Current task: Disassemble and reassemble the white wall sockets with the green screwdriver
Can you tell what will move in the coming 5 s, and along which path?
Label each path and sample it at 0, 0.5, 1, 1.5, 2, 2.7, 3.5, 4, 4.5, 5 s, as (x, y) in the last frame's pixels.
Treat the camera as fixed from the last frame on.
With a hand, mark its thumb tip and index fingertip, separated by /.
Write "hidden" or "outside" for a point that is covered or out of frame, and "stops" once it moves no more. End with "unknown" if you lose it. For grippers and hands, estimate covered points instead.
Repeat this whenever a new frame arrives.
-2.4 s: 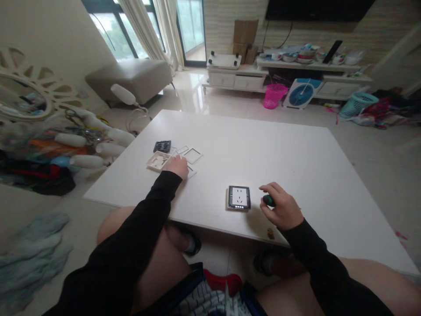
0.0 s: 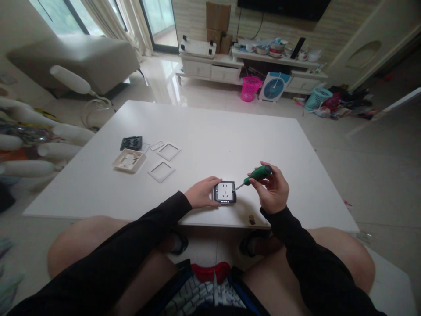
green-handled screwdriver: (254, 176) (253, 176) (253, 174) (258, 173) (266, 170) (264, 171) (253, 174) (244, 170) (231, 166) (234, 165)
black socket module with white face: (225, 191) (225, 191) (226, 191) (225, 192) (222, 188) (217, 183) (222, 188) stops
white socket back box: (224, 194) (224, 194) (224, 194) (224, 194) (216, 174) (216, 186) (221, 192) stops
left hand: (220, 207)/(225, 182) (220, 207)/(225, 182) (221, 207)/(226, 182) (219, 205)/(225, 183) (200, 184)/(216, 186) (213, 195)/(217, 180) (216, 203)/(220, 186) (227, 194)/(229, 177) (235, 178)/(233, 171) (234, 175)/(234, 169)
right hand: (249, 179)/(260, 164) (248, 180)/(259, 163) (248, 177)/(261, 158) (254, 175)/(268, 156) (261, 171)/(278, 156) (261, 172)/(281, 158) (249, 176)/(263, 160) (244, 175)/(250, 151) (236, 182)/(238, 164) (230, 182)/(229, 177)

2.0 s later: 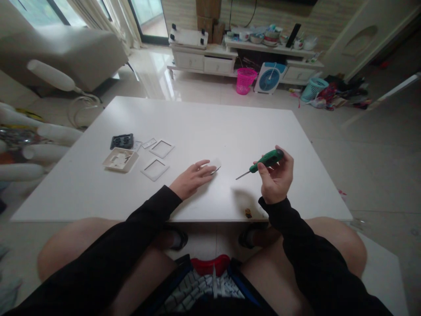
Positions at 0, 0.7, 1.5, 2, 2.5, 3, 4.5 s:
green-handled screwdriver: (262, 162) (261, 164) (250, 167) (240, 164) (227, 161) (230, 159) (220, 147)
white socket back box: (212, 169) (213, 182) (218, 187) stops
left hand: (197, 181)/(213, 182) (210, 191)/(213, 175) (213, 198)/(217, 181) (224, 189)/(225, 172) (231, 173)/(230, 166) (230, 170)/(230, 163) (221, 158)/(217, 146)
right hand: (258, 164)/(275, 148) (258, 165)/(277, 149) (245, 170)/(259, 153) (240, 169)/(246, 144) (232, 177)/(234, 158) (226, 177)/(226, 172) (230, 180)/(229, 179)

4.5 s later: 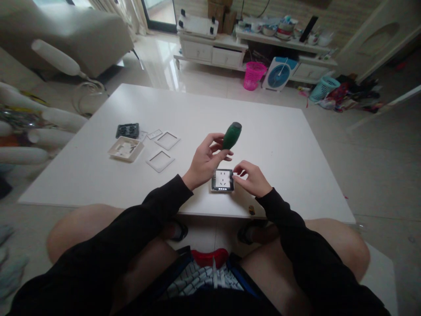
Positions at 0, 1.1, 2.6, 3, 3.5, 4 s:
green-handled screwdriver: (229, 141) (231, 162) (239, 165) (238, 166) (242, 165) (244, 168)
black socket module with white face: (223, 180) (223, 180) (233, 183) stops
white socket back box: (222, 183) (222, 183) (231, 186) stops
left hand: (229, 152)/(226, 140) (232, 171)/(228, 160) (227, 196)/(226, 175) stops
right hand: (235, 176)/(234, 175) (233, 170)/(234, 158) (239, 169)/(247, 152) (236, 167)/(243, 152) (240, 165)/(250, 152) (239, 168)/(249, 155)

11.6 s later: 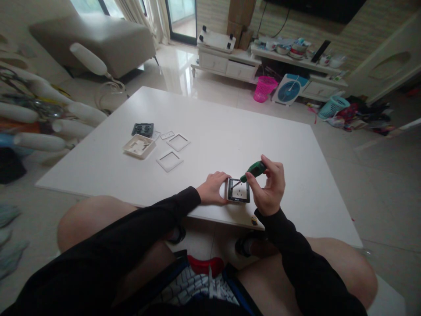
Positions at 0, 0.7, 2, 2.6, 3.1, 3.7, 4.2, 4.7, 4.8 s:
green-handled screwdriver: (251, 173) (252, 172) (269, 169) (280, 174) (278, 174) (274, 175) stops
left hand: (230, 203)/(232, 181) (230, 203)/(232, 181) (230, 201)/(233, 181) (224, 188)/(225, 187) (227, 187)/(225, 191) (223, 187)/(223, 190) (222, 186)/(222, 188) stops
right hand: (249, 175)/(261, 157) (254, 176)/(266, 159) (271, 172)/(307, 154) (277, 178)/(305, 166) (274, 179)/(300, 166) (270, 179)/(294, 167) (270, 179)/(293, 167) (270, 179)/(291, 166) (269, 179)/(290, 166)

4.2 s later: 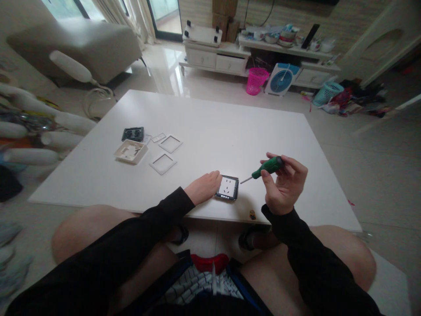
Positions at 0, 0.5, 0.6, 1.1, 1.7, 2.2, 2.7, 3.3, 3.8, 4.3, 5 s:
green-handled screwdriver: (264, 169) (266, 170) (266, 170) (261, 166) (243, 181) (250, 176) (251, 177) stops
left hand: (217, 184)/(217, 186) (217, 183)/(215, 184) (218, 184)/(215, 185) (217, 182)/(215, 186) (219, 184)/(214, 188) (221, 185)/(224, 181) (224, 179)/(224, 182) (225, 179)/(223, 183) (224, 184)/(227, 183) stops
right hand: (261, 173)/(282, 158) (261, 172)/(280, 158) (260, 172)/(278, 157) (257, 174)/(261, 155) (232, 185)/(231, 180) (237, 176)/(239, 176) stops

